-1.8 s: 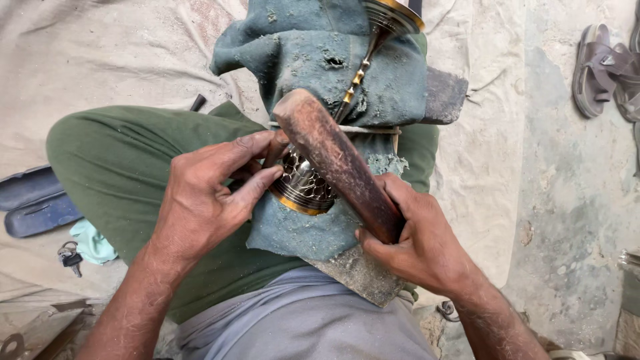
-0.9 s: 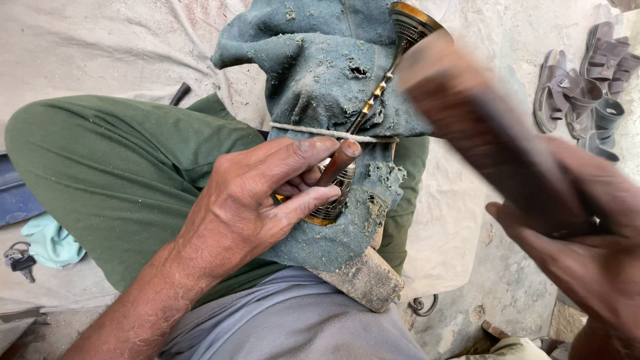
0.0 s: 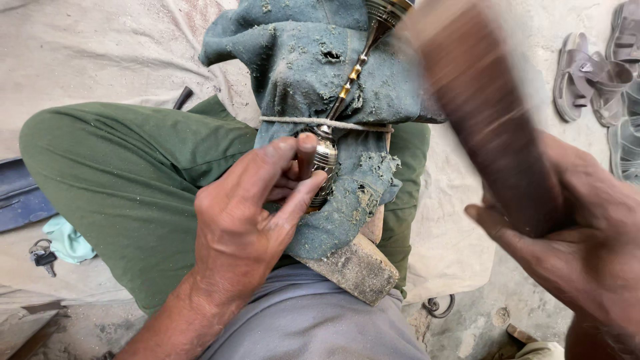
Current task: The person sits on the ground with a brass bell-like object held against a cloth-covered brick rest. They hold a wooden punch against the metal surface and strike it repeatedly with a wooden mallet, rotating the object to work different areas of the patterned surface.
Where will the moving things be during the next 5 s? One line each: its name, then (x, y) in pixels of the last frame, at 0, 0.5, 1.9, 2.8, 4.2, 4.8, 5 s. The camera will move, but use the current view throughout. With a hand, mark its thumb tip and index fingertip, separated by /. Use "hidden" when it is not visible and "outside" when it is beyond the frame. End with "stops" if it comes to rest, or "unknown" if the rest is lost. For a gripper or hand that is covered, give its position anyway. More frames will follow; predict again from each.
dark wooden mallet stick: (485, 115) (446, 140) (523, 104) (359, 119) (456, 193) (589, 124) (607, 178)
wooden-handled punch: (305, 158) (308, 161) (312, 162) (320, 166) (332, 179) (314, 165) (315, 168)
left hand: (321, 177)/(297, 139) (319, 182)/(300, 142) (321, 180)/(307, 148) (325, 185)/(313, 146) (328, 202)/(337, 158) (323, 184)/(311, 149) (324, 183)/(312, 151)
right hand: (467, 215)/(483, 166) (499, 193)/(499, 132) (487, 189)/(508, 147) (442, 189)/(452, 110) (484, 235)/(491, 172) (509, 196)/(525, 203) (510, 176)/(528, 190)

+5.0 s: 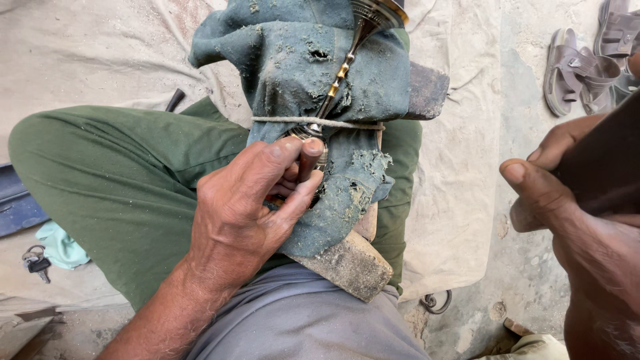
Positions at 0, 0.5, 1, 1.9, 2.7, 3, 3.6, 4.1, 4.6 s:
dark wooden mallet stick: (595, 170) (434, 174) (421, 153) (393, 160) (433, 156) (516, 133) (499, 107) (445, 146) (549, 85)
wooden-handled punch: (307, 162) (304, 172) (149, 167) (172, 162) (305, 131) (327, 141) (338, 141) (335, 144) (344, 140)
left hand: (317, 178)/(304, 144) (315, 176)/(308, 152) (160, 180)/(139, 161) (174, 144)/(202, 149) (309, 164)/(305, 112) (323, 169)/(332, 117) (328, 170)/(337, 114) stops
right hand: (501, 170)/(519, 184) (494, 198)/(503, 143) (392, 169)/(403, 149) (374, 164)/(378, 149) (402, 173)/(415, 152) (428, 197)/(442, 153) (491, 161)/(499, 130) (485, 167)/(492, 144) (484, 157)/(494, 131)

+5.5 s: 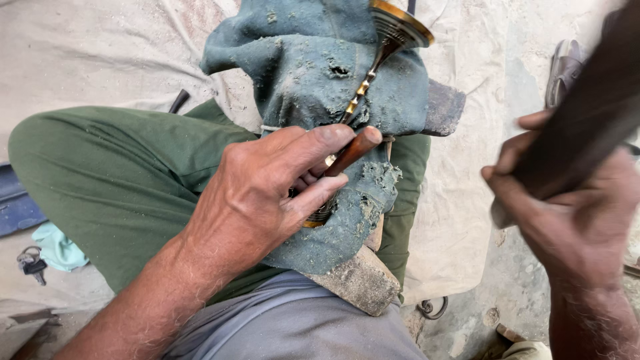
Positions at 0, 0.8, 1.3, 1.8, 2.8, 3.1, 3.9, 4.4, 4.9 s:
dark wooden mallet stick: (580, 125) (573, 95) (504, 93) (435, 94) (407, 70) (516, 90) (556, 143) (455, 163) (534, 143)
wooden-handled punch: (350, 154) (348, 158) (347, 156) (345, 156) (341, 149) (316, 141) (364, 161) (366, 163) (370, 162)
left hand: (341, 188)/(347, 132) (338, 188)/(345, 135) (339, 187)/(345, 132) (338, 189)/(344, 135) (337, 181)/(342, 129) (328, 174)/(321, 112) (347, 190)/(367, 140) (348, 193)/(368, 148) (351, 190)/(372, 144)
right hand: (490, 163)/(518, 119) (493, 171)/(512, 140) (483, 153)/(496, 118) (479, 145)/(489, 111) (471, 139)/(488, 85) (453, 171)/(471, 133) (471, 192)/(485, 165) (472, 192)/(480, 174) (476, 188)/(489, 175)

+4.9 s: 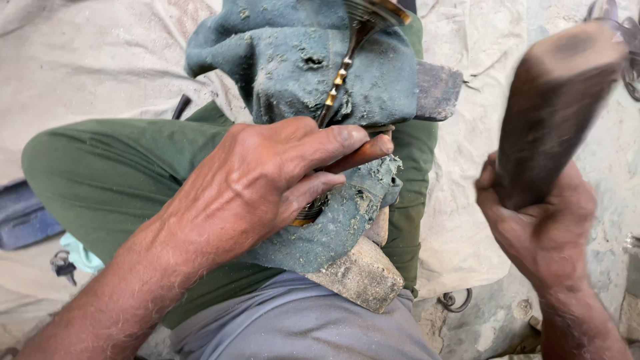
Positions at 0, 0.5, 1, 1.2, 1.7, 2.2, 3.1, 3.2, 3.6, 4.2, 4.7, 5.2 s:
dark wooden mallet stick: (548, 120) (470, 146) (562, 111) (577, 122) (510, 125) (491, 139) (452, 133) (574, 79) (570, 134) (469, 122) (499, 118) (494, 122)
wooden-handled punch: (357, 155) (356, 158) (358, 154) (356, 153) (354, 151) (345, 159) (326, 152) (329, 140) (341, 132) (355, 135) (368, 141) (370, 141)
left hand: (340, 185)/(358, 136) (340, 186)/(356, 142) (339, 186)/(354, 140) (338, 182)/(357, 129) (339, 182)/(361, 127) (333, 184)/(348, 132) (324, 181)/(325, 121) (327, 178)/(327, 119) (337, 174)/(343, 105) (349, 168)/(363, 120) (354, 170)/(387, 119) (351, 171)/(381, 119)
right hand: (484, 173)/(498, 159) (482, 175)/(491, 155) (483, 176)/(492, 155) (485, 176)/(499, 161) (483, 173)/(498, 150) (498, 172)/(506, 146) (503, 144)/(502, 118) (500, 134)/(518, 105) (486, 177)/(506, 143) (462, 177)/(473, 154) (471, 176)/(483, 154) (468, 176)/(479, 152)

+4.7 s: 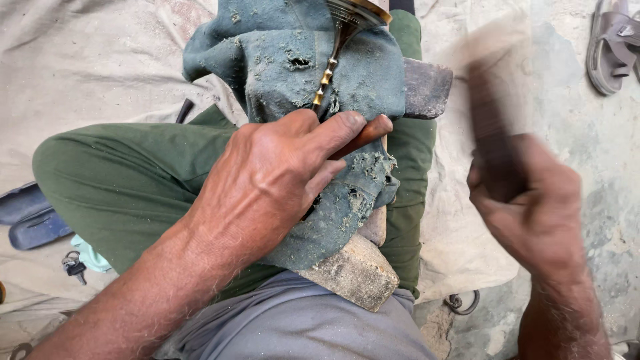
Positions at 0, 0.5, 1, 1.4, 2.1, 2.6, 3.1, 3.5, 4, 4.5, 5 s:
dark wooden mallet stick: (495, 115) (490, 119) (458, 132) (551, 106) (454, 134) (491, 109) (487, 109) (505, 98) (556, 76) (522, 95) (488, 134)
left hand: (346, 167)/(375, 116) (343, 169)/(370, 117) (342, 169)/(370, 116) (340, 170)/(370, 118) (341, 171)/(362, 117) (339, 171)/(366, 117) (337, 172)/(361, 117) (336, 172)/(359, 115) (333, 169)/(346, 115) (337, 170)/(357, 112) (335, 168)/(355, 114)
right hand: (469, 173)/(480, 151) (465, 173)/(476, 149) (462, 173)/(469, 161) (467, 175)/(478, 148) (466, 171)/(472, 147) (460, 164)/(469, 150) (466, 166)/(474, 142) (467, 156)/(477, 139) (468, 155)/(483, 119) (482, 161)/(489, 136) (497, 168)/(517, 140)

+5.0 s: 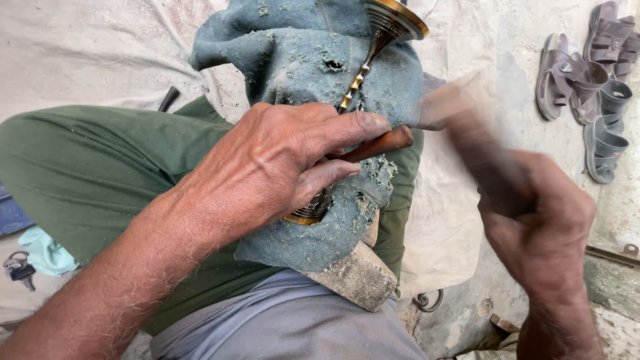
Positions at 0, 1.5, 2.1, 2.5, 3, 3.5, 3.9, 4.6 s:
dark wooden mallet stick: (480, 150) (570, 112) (582, 117) (456, 120) (400, 184) (384, 176) (383, 173) (383, 179)
wooden-handled punch: (373, 147) (367, 132) (336, 141) (344, 153) (204, 175) (249, 158) (233, 139) (181, 84)
engraved brass goblet: (340, 112) (340, 112) (340, 112) (340, 112) (340, 112) (321, 113) (314, 113) (305, 122)
left hand: (356, 173)/(383, 123) (350, 169)/(371, 103) (333, 181)/(335, 121) (341, 186)/(348, 130) (233, 176)/(226, 164) (302, 202)/(272, 137) (281, 176)/(265, 120) (216, 104)/(195, 57)
right hand: (485, 181)/(505, 157) (489, 173)/(505, 144) (512, 152)/(541, 118) (516, 161)/(512, 128) (381, 191)/(386, 166) (371, 189)/(375, 162) stops

